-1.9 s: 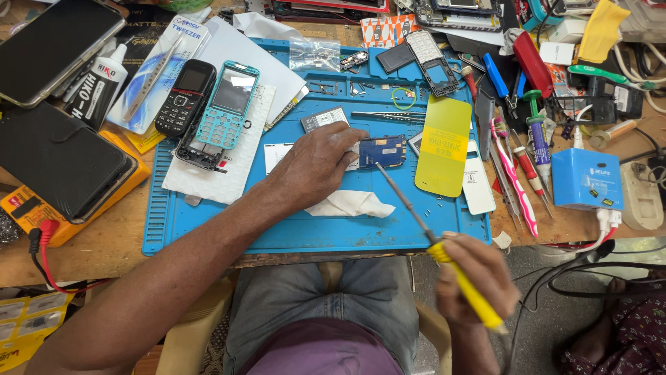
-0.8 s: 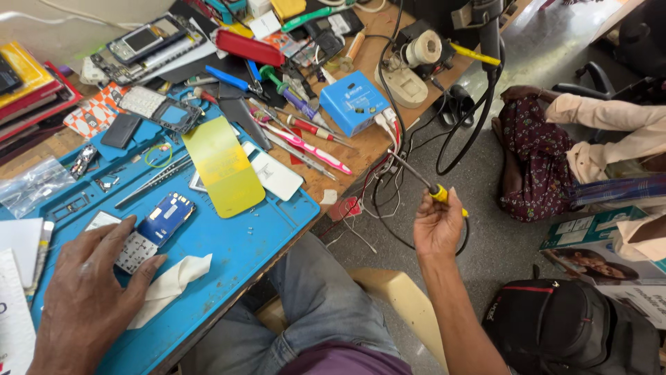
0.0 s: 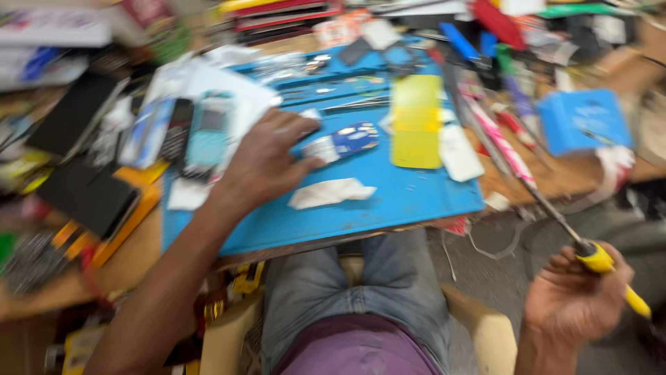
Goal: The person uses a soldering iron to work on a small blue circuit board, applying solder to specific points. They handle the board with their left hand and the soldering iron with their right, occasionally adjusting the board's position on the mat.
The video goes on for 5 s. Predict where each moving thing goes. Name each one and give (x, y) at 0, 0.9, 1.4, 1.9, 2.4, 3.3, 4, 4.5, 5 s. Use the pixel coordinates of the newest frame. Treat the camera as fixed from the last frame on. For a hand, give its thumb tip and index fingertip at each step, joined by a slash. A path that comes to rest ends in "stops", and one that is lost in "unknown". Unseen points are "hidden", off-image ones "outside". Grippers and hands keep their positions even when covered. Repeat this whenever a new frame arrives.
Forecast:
yellow soldering iron: (589, 253) outside (637, 225) (589, 188) (539, 145) (533, 147) (532, 146) (543, 156) outside
flux syringe with green plunger: (520, 104) (520, 104) (538, 58) (315, 75) (308, 74) (311, 77) (310, 74) (296, 40) (532, 91)
left hand: (317, 165)/(313, 129) (519, 100)/(530, 93) (541, 53)/(520, 9) (323, 70)/(280, 2) (317, 81)/(276, 22) (321, 86)/(288, 30) (320, 85)/(287, 31) (303, 54)/outside (545, 76)/(531, 28)
right hand: (629, 278)/(598, 264) outside (637, 233)/(613, 222) (617, 216)/(591, 196) (562, 165)/(549, 146) (557, 165)/(543, 148) (555, 162)/(542, 146) (578, 174)/(564, 153) outside

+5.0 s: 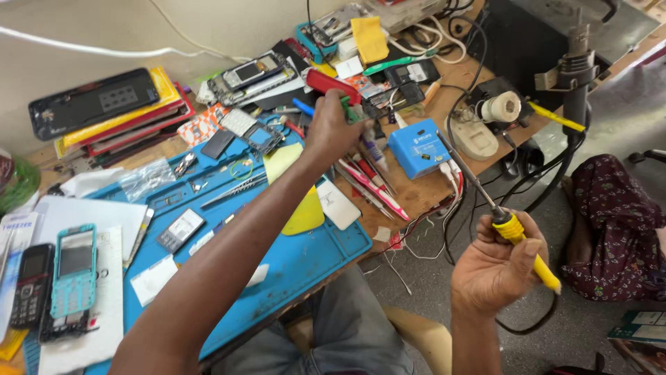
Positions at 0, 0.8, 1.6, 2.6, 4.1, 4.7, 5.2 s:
yellow soldering iron: (506, 223) (311, 269) (282, 280) (307, 274) (277, 282) stops
left hand: (370, 120)/(343, 88) (211, 257)/(193, 219) (208, 251)/(188, 215) (202, 257)/(175, 224) (210, 254)/(186, 222) stops
right hand: (537, 245)/(516, 221) (315, 272)/(315, 256) (287, 285)/(282, 272) (314, 278)/(317, 260) (281, 290)/(275, 278) stops

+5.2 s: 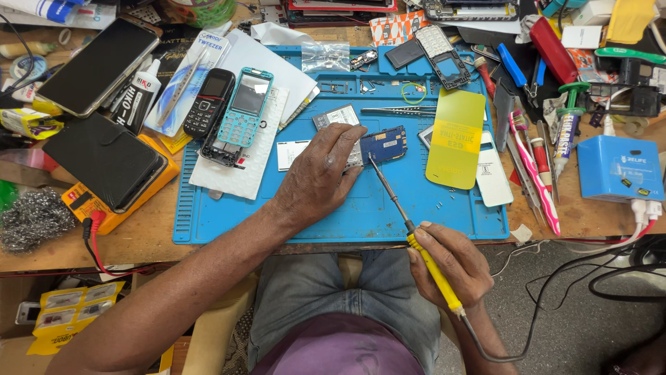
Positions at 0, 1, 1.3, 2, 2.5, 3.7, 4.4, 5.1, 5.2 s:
yellow soldering iron: (414, 237) (414, 239) (414, 240) (412, 239) (414, 238) (523, 206) (443, 226) (437, 221) (437, 221)
small blue circuit board: (375, 148) (375, 146) (374, 147) (373, 145) (374, 145) (385, 129) (385, 123) stops
left hand: (359, 170)/(363, 130) (359, 171)/(362, 131) (359, 171)/(362, 130) (360, 171)/(362, 129) (360, 172)/(361, 129) (389, 154)/(382, 135) (388, 143)/(376, 124) stops
right hand: (412, 245)/(419, 232) (412, 248)/(420, 236) (411, 248)/(419, 236) (409, 248)/(419, 234) (409, 246)/(419, 232) (564, 211)/(534, 198) (443, 232)/(453, 217) (436, 228)/(447, 215) (436, 229)/(447, 214)

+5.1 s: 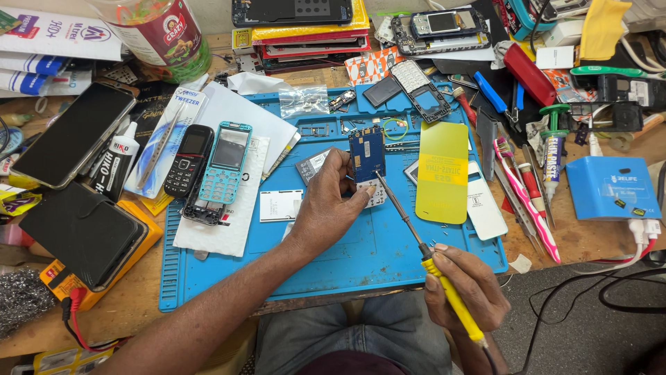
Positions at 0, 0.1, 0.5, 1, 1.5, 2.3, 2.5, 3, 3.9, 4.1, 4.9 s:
yellow soldering iron: (430, 264) (429, 263) (428, 263) (428, 262) (428, 261) (607, 308) (522, 290) (498, 265) (510, 285) (496, 291) (523, 315)
small blue circuit board: (368, 166) (368, 166) (368, 166) (368, 167) (367, 166) (347, 142) (228, 77) (320, 173) (344, 185) stops
small white-backed LCD screen with orange ribbon: (281, 205) (281, 205) (281, 205) (281, 205) (281, 205) (281, 205) (281, 205) (282, 209) (283, 216) (282, 222) (341, 197)
left hand: (372, 186)/(358, 170) (372, 186)/(358, 170) (372, 187)/(359, 170) (372, 186)/(358, 170) (371, 187)/(358, 169) (329, 165)/(333, 139) (221, 102)/(214, 75) (300, 194)/(308, 171) (278, 228)/(285, 203) (284, 242)/(282, 212) (341, 214)/(343, 196)
right hand: (429, 271)/(439, 256) (430, 271)/(439, 255) (429, 272)/(439, 256) (428, 271)/(438, 255) (430, 270)/(439, 254) (618, 324)/(609, 307) (530, 301)/(530, 285) (514, 285)/(506, 258) (527, 312)/(520, 280) (510, 311)/(513, 279) (540, 339)/(536, 302)

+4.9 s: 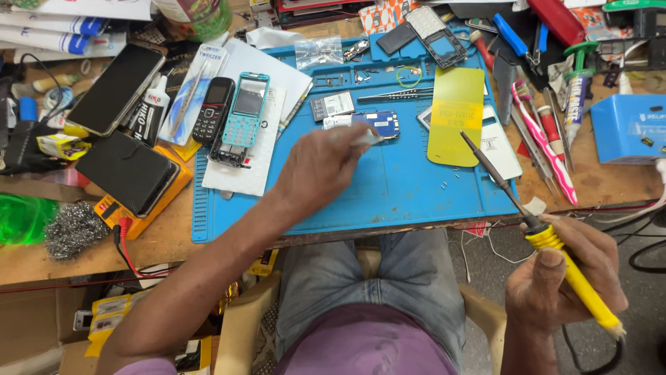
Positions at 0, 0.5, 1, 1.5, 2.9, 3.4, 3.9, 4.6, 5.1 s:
yellow soldering iron: (541, 235) (537, 231) (549, 226) (544, 219) (496, 192) (493, 192) (493, 195) (495, 199) (496, 202)
small white-backed LCD screen with orange ribbon: (362, 139) (372, 186) (386, 182) (388, 186) (393, 190) stops
left hand: (361, 149)/(364, 132) (380, 204)/(391, 152) (391, 199)/(407, 171) (390, 198)/(409, 174) stops
right hand: (557, 253)/(557, 225) (548, 248)/(558, 222) (549, 237)/(565, 219) (552, 224)/(559, 205) (503, 185)/(505, 174) (500, 189)/(503, 176) (501, 190)/(503, 178) (505, 194)/(504, 182) (505, 197)/(505, 185)

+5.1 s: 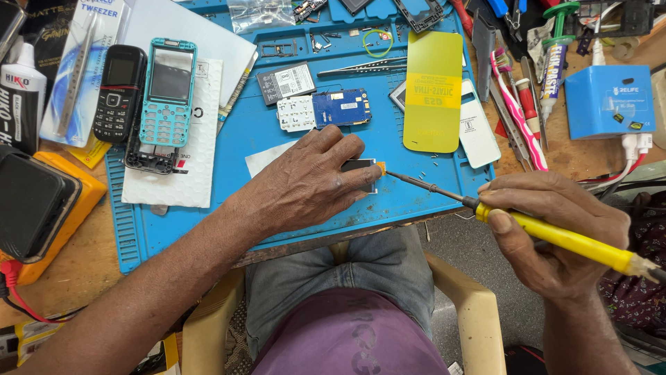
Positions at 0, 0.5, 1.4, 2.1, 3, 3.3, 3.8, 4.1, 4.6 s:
yellow soldering iron: (484, 210) (480, 211) (479, 214) (479, 203) (512, 217) (564, 252) (548, 208) (391, 105) (387, 131)
small blue circuit board: (324, 110) (324, 110) (324, 110) (324, 110) (324, 110) (324, 110) (324, 110) (332, 112) (358, 141)
small white-backed LCD screen with orange ribbon: (357, 175) (357, 175) (357, 175) (359, 175) (360, 176) (358, 177) (311, 110) (251, 90) (230, 85)
left hand: (359, 197)/(378, 173) (359, 197)/(377, 174) (362, 199)/(378, 173) (362, 198)/(376, 175) (364, 198)/(378, 175) (360, 201)/(378, 175) (296, 94)/(302, 90) (235, 78)/(244, 50) (217, 82)/(220, 40)
right hand: (495, 204)/(494, 190) (491, 204)/(492, 190) (490, 208)/(489, 195) (490, 199)/(490, 185) (527, 211)/(529, 202) (593, 262)/(590, 244) (541, 241)/(556, 202) (381, 151)/(374, 119) (363, 185)/(366, 138)

